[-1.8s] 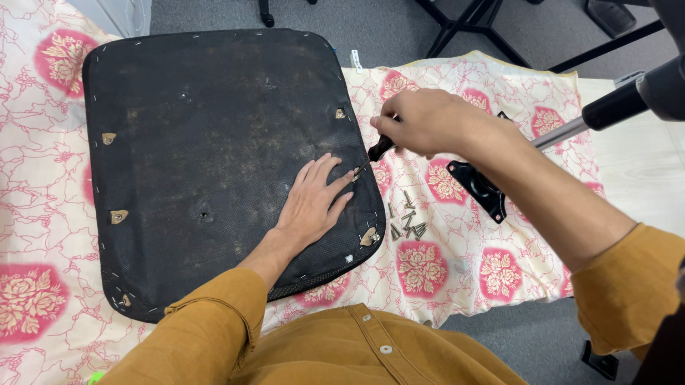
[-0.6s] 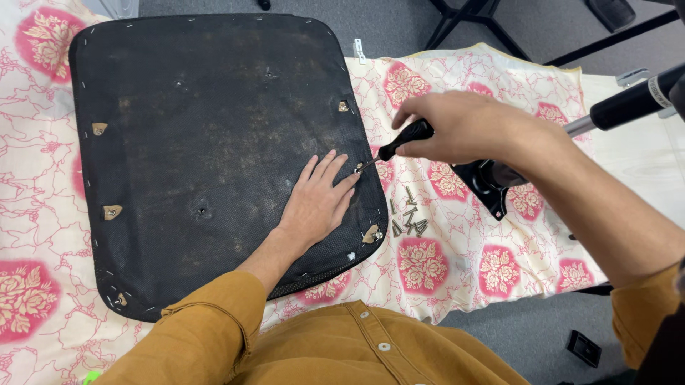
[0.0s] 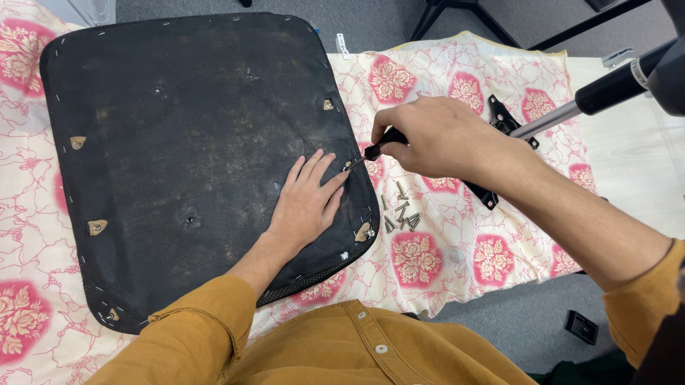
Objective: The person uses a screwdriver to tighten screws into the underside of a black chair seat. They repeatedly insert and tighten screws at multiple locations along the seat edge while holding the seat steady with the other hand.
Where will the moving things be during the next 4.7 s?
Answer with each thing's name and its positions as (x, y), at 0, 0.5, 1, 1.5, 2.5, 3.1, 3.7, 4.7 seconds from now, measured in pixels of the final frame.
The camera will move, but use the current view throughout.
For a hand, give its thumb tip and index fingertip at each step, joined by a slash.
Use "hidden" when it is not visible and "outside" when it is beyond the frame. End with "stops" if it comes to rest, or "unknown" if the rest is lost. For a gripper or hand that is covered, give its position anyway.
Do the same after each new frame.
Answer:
black-handled screwdriver: (379, 148) (371, 138) (361, 144) (372, 139) (365, 150) (367, 153) (357, 139) (373, 136)
left hand: (340, 192)/(344, 173) (338, 190)/(342, 170) (339, 192)/(343, 171) (338, 191)/(343, 171) (337, 193)/(341, 172) (347, 205)/(345, 171) (345, 202)/(340, 169) (351, 209)/(340, 168)
right hand: (385, 149)/(383, 140) (359, 150)/(358, 115) (370, 148)/(361, 136) (365, 157)/(364, 122) (368, 128)/(375, 132) (369, 169)/(353, 160) (355, 142)/(348, 138) (391, 141)/(377, 124)

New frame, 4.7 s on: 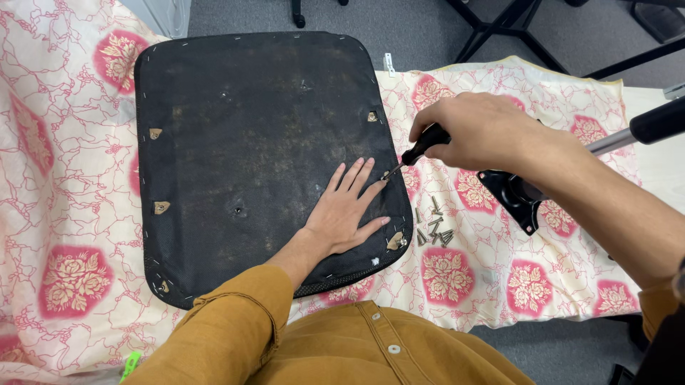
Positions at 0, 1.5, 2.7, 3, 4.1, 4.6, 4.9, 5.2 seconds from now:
black-handled screwdriver: (417, 151) (419, 192) (454, 231) (453, 232) (442, 239) (455, 236) stops
left hand: (387, 220)/(381, 180) (366, 193)/(361, 191) (407, 253)/(405, 241) (407, 250)/(407, 244) (405, 251)/(399, 243) (411, 248)/(404, 240) stops
right hand: (434, 157)/(423, 140) (441, 202)/(426, 191) (459, 241)/(455, 223) (459, 244)/(457, 226) (455, 251)/(446, 244) (462, 249)/(451, 244) (462, 248)/(451, 243) (462, 255)/(451, 245)

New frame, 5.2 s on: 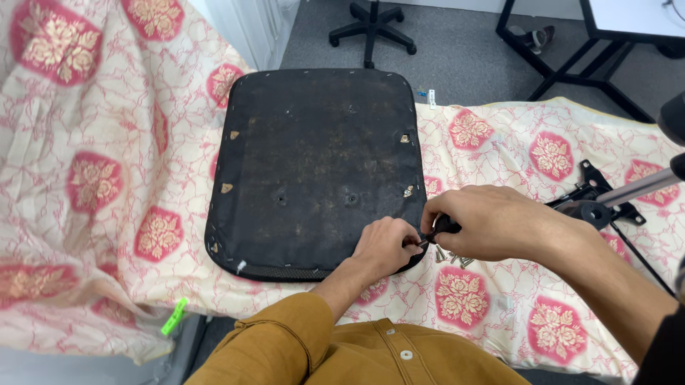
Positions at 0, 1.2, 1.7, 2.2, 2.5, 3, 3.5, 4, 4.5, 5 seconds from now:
black-handled screwdriver: (439, 228) (420, 232) (425, 221) (424, 228) (420, 228) (423, 224) (430, 225) (430, 216) (434, 220) (434, 222)
left hand: (419, 248)/(417, 244) (418, 252)/(411, 242) (415, 243)/(415, 240) (425, 246)/(424, 237) (419, 250)/(422, 240) (431, 249)/(427, 227) (437, 248)/(432, 229) (446, 237)/(437, 213) (442, 239)/(436, 208) (440, 247)/(439, 226)
right hand: (442, 242)/(438, 236) (422, 228)/(429, 234) (434, 231)/(426, 219) (431, 225)/(437, 215) (427, 238)/(419, 221) (412, 220)/(440, 214) (434, 228)/(417, 212) (430, 202)/(443, 194) (428, 211)/(423, 202) (436, 230)/(431, 212)

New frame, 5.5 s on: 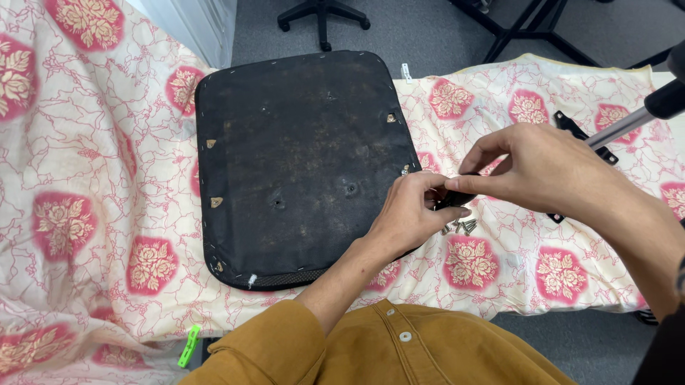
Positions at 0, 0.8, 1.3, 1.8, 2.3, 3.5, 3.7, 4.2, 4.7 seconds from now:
left hand: (468, 216)/(459, 197) (458, 213)/(454, 200) (469, 218)/(451, 197) (473, 225)/(457, 195) (465, 222)/(458, 204) (456, 220)/(459, 206) (464, 230)/(455, 206) (458, 226)/(457, 210) (458, 223)/(458, 207)
right hand: (457, 190)/(477, 181) (456, 195)/(439, 175) (462, 188)/(487, 181) (458, 196)/(466, 182) (473, 201)/(473, 186) (469, 206)/(465, 189) (447, 201)/(466, 184) (466, 206)/(458, 194) (461, 194)/(477, 188)

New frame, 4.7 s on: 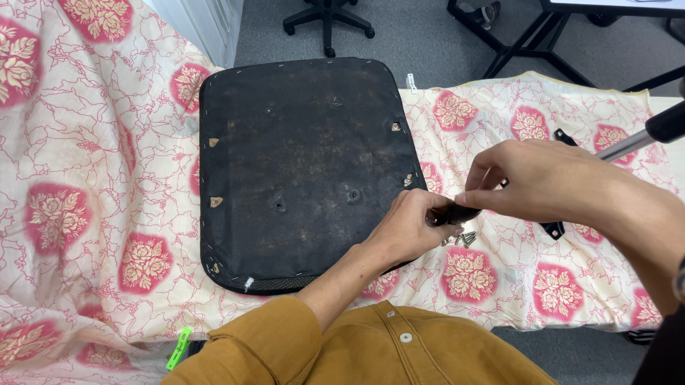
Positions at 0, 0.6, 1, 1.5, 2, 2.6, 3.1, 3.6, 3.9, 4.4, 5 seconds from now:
black-handled screwdriver: (455, 213) (452, 218) (453, 220) (453, 213) (445, 219) (446, 213) (447, 218) (442, 218) (436, 223) (440, 221) (445, 219)
left hand: (460, 231)/(459, 215) (461, 230)/(454, 216) (459, 233)/(459, 218) (459, 224)/(458, 210) (459, 227)/(452, 218) (456, 226)/(457, 214) (457, 229)/(452, 223) (454, 231)/(446, 227) (449, 229)/(441, 223) (451, 229)/(442, 223) (453, 230)/(454, 214)
right hand: (465, 202)/(480, 198) (458, 214)/(483, 204) (476, 220)/(472, 207) (469, 197)/(480, 197) (450, 211)/(455, 207) (454, 200)/(478, 211) (460, 214)/(456, 211) (453, 218)/(438, 213) (441, 210)/(451, 213) (449, 214)/(443, 213) (458, 215)/(455, 211)

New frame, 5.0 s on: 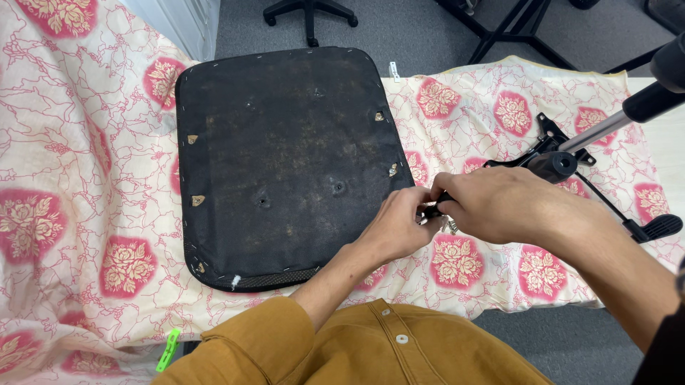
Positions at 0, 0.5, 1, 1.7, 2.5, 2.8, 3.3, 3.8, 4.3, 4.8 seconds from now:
left hand: (442, 220)/(442, 204) (446, 217)/(443, 210) (439, 220)/(432, 211) (444, 222)/(440, 210) (444, 222)/(439, 218) (442, 223)/(436, 218) (440, 221)/(434, 207) stops
right hand: (447, 205)/(444, 201) (448, 211)/(436, 200) (430, 200)/(455, 199) (438, 204)/(454, 194) (434, 206)/(455, 195) (439, 210)/(441, 196) (439, 206)/(431, 187) (448, 213)/(442, 198) (433, 196)/(451, 185) (439, 200)/(445, 181)

